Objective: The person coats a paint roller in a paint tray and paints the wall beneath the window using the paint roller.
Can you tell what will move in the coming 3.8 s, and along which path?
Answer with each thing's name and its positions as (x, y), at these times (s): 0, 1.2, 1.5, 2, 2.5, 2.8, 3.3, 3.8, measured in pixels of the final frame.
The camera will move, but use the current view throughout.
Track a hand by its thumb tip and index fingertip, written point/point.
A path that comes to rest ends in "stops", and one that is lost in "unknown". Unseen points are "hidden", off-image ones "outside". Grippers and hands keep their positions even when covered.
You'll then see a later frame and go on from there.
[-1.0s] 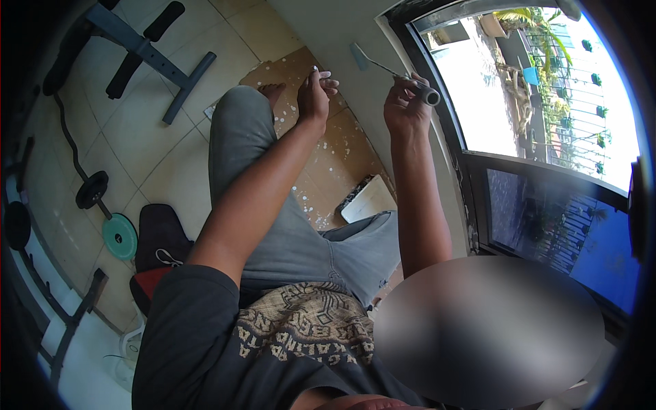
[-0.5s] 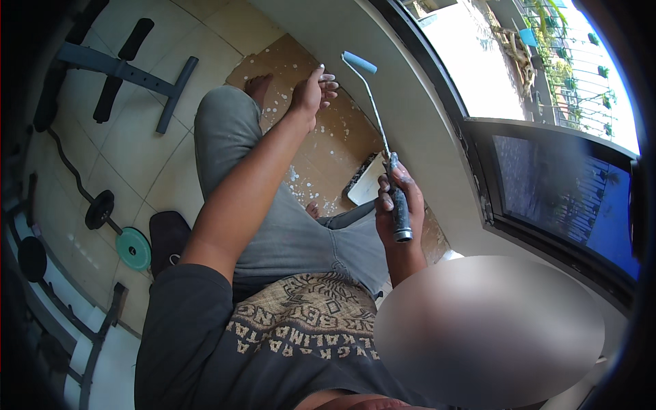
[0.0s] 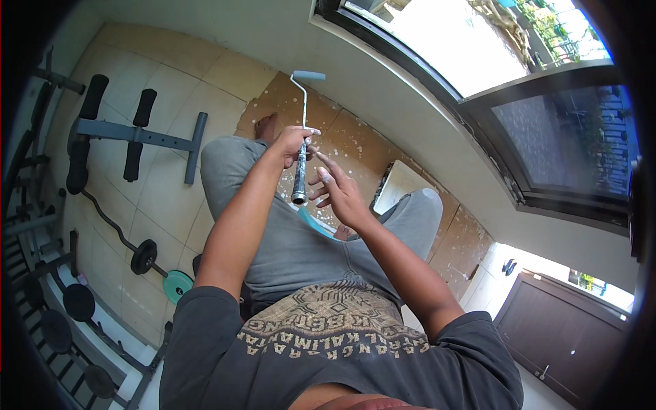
long-handled mini paint roller: (304, 123) (369, 179) (365, 178) (426, 200) (470, 246) (433, 225) hidden hidden
left hand: (309, 131)/(317, 133) (370, 183)/(378, 183) (378, 188)/(379, 184) (394, 181)/(404, 187) (385, 82)/(413, 81) (361, 98)/(375, 115) (362, 91)/(370, 109) (367, 105)/(369, 114)
right hand: (323, 170)/(316, 160) (394, 242)/(398, 216) (404, 237)/(406, 228) (438, 274)/(434, 270) (438, 312)/(429, 309) (443, 291)/(442, 287) (462, 269)/(460, 266) (480, 251)/(477, 250)

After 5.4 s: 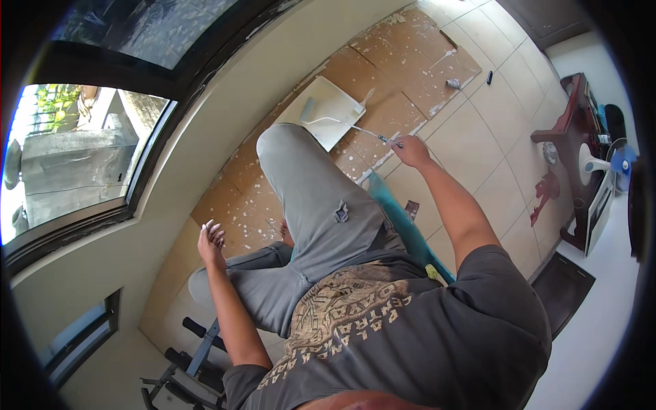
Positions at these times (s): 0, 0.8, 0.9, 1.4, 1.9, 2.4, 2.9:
long-handled mini paint roller: (355, 127) (334, 99) (332, 96) (354, 63) (322, 93) (362, 110) (378, 117)
left hand: (204, 227)/(213, 221) (172, 278)/(177, 265) (173, 294)/(178, 278) (171, 302)/(180, 276) (176, 305)/(185, 280) (180, 241)/(197, 226) (183, 136)/(191, 138)
right hand: (392, 144)/(399, 146) (358, 73)/(366, 64) (357, 69)/(366, 60) (379, 36)/(386, 26) (352, 64)/(361, 55) (415, 106)/(424, 118) (455, 181)/(443, 203)

